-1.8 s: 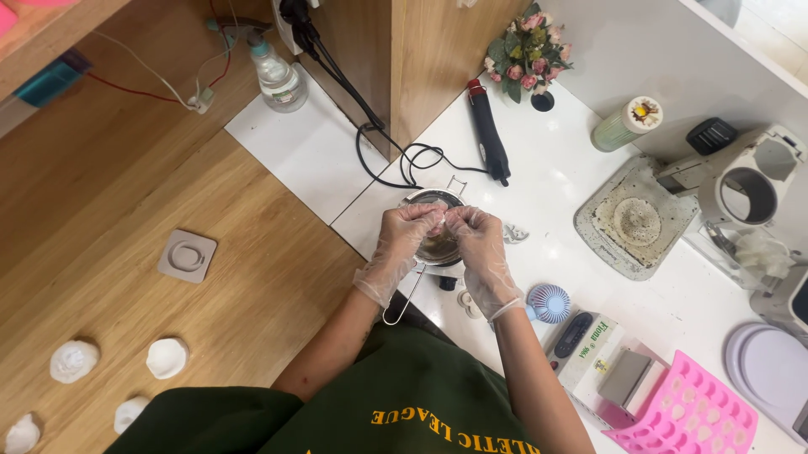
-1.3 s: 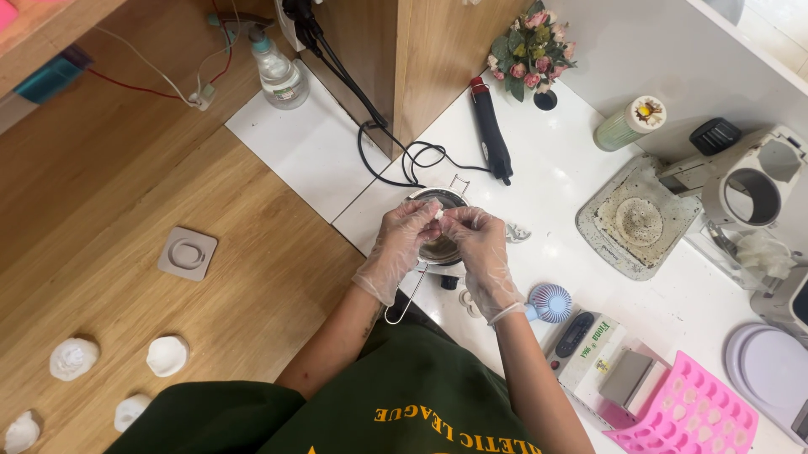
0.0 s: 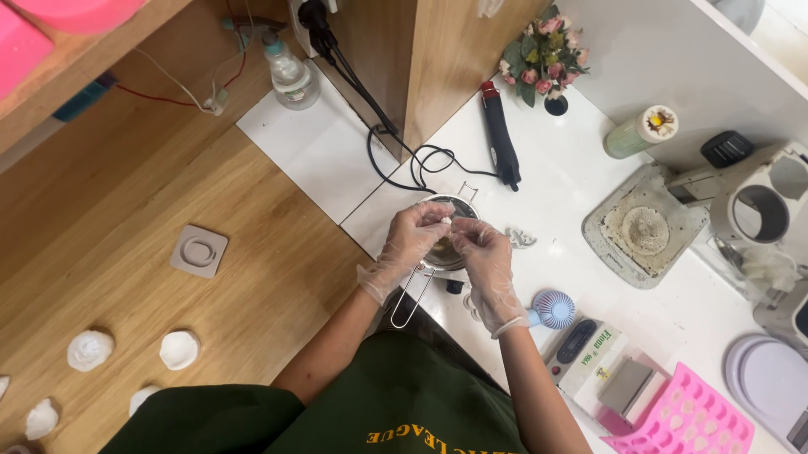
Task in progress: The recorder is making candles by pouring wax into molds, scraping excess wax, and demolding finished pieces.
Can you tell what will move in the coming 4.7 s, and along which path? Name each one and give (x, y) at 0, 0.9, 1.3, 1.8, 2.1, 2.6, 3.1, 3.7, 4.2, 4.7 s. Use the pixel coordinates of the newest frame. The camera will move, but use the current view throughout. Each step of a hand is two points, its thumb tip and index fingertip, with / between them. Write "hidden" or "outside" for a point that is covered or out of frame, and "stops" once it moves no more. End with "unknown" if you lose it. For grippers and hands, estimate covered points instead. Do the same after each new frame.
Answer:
white silicone flower mold: (472, 305) (472, 305) (472, 305) (472, 305) (472, 305) (490, 292) (486, 296) (507, 288) (490, 278) (484, 258)
small white wax flower: (446, 221) (445, 229) (539, 308) outside (678, 443) (675, 437) stops
left hand: (448, 225)/(451, 212) (451, 241)/(457, 223) (545, 325)/(561, 290) (557, 329)/(564, 306) (539, 307)/(544, 288) (509, 252)/(510, 235) (473, 240)/(479, 231) (525, 280)/(529, 285) (525, 258)/(532, 272) (511, 245)/(514, 258)
right hand: (454, 235)/(454, 223) (473, 246)/(480, 221) (532, 323)/(541, 303) outside outside (507, 328)/(549, 298) (488, 315)/(526, 297) (542, 321)/(549, 284) (554, 282)/(544, 271) (547, 281)/(569, 262)

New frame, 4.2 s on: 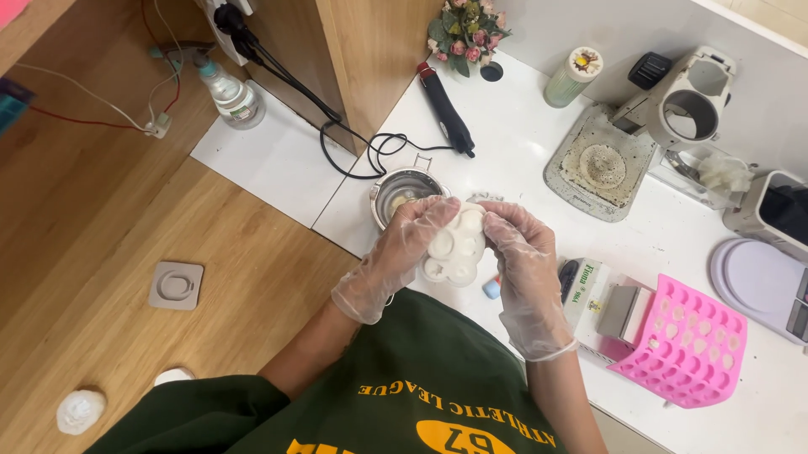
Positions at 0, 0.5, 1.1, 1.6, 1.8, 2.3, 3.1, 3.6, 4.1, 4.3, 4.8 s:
white silicone flower mold: (456, 245) (445, 227) (438, 219) (435, 223) (435, 228) (429, 236) (428, 240) (456, 243) (463, 234) (456, 225) (445, 224)
small white wax flower: hidden hidden hidden (444, 203) (460, 200) (638, 323) (676, 354) (665, 352) stops
left hand: (454, 201)/(468, 215) (439, 192)/(448, 206) (439, 196)/(441, 196) (428, 192)/(438, 195) (427, 190)/(439, 197) (453, 196)/(465, 206) (475, 205)/(482, 217) (466, 208)/(477, 211) (453, 205)/(455, 216) (452, 201)/(462, 208) (451, 199)/(460, 212)
right hand: (488, 217)/(478, 210) (476, 215)/(490, 192) (445, 217)/(459, 193) (443, 213)/(449, 197) (464, 209)/(461, 201) (646, 329)/(646, 327) (698, 357)/(706, 368) (625, 271)/(618, 265) (491, 220)/(491, 204) (479, 218)/(497, 199) (459, 221)/(475, 201)

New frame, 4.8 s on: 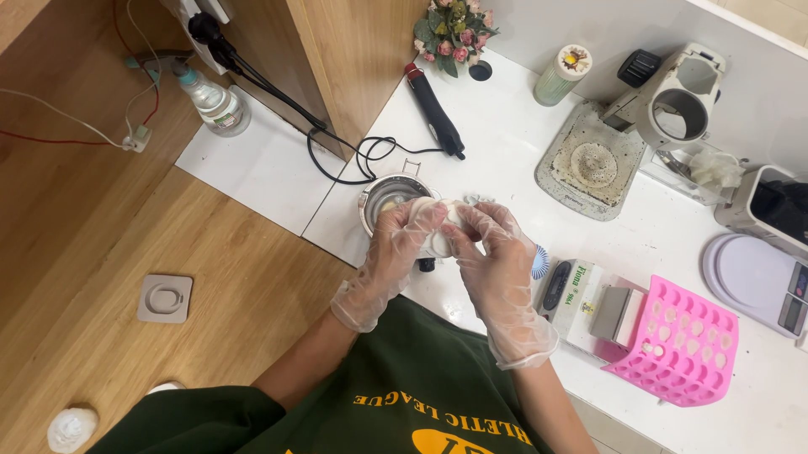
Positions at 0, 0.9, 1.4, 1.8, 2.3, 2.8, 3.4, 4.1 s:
white silicone flower mold: (437, 227) (456, 239) (467, 241) (466, 239) (472, 233) (449, 234) (448, 241) (443, 236)
small white wax flower: hidden (678, 314) (688, 357) (674, 352) stops
left hand: (440, 207)/(450, 219) (446, 215)/(449, 218) (457, 215)/(455, 217) (455, 214)/(455, 217) (457, 227)/(462, 211) (454, 225)/(461, 213) (457, 235)/(463, 226) (444, 202)/(455, 208)
right hand: (449, 229)/(465, 208) (698, 320)/(689, 318) (703, 360)/(711, 361) (716, 367)/(728, 367) (511, 243)/(515, 218) (467, 230)/(475, 201) (467, 230)/(469, 212) (454, 228)/(472, 205)

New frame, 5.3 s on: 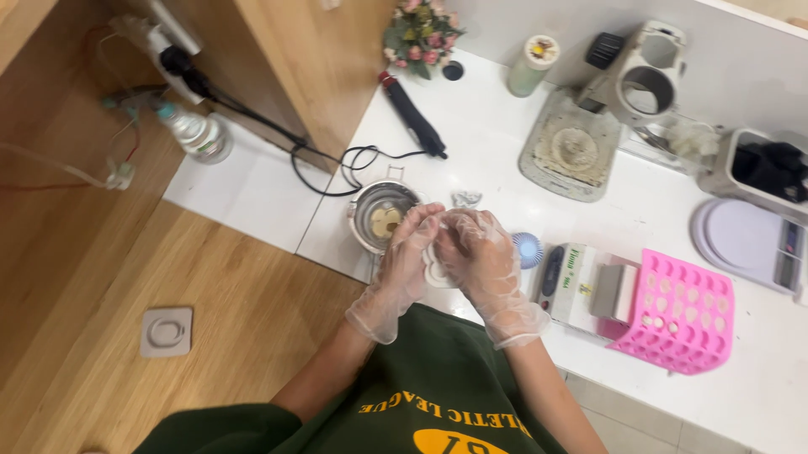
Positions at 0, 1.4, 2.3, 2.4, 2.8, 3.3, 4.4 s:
white silicone flower mold: (438, 257) (454, 258) (448, 248) (445, 247) (439, 234) (431, 239) (423, 227)
larger white wax flower: hidden hidden (449, 239) (448, 234) (439, 225) (433, 216) (619, 261)
left hand: (431, 216)/(441, 210) (449, 230)/(458, 219) (431, 225)/(446, 229) (432, 222)/(447, 227) (421, 213)/(427, 216) (423, 214)/(430, 217) (398, 203)/(411, 211)
right hand: (439, 233)/(443, 216) (715, 333)/(726, 342) (468, 220)/(468, 212) (471, 215)/(469, 206) (434, 238)/(448, 207) (441, 225)/(441, 209) (628, 269)/(620, 262)

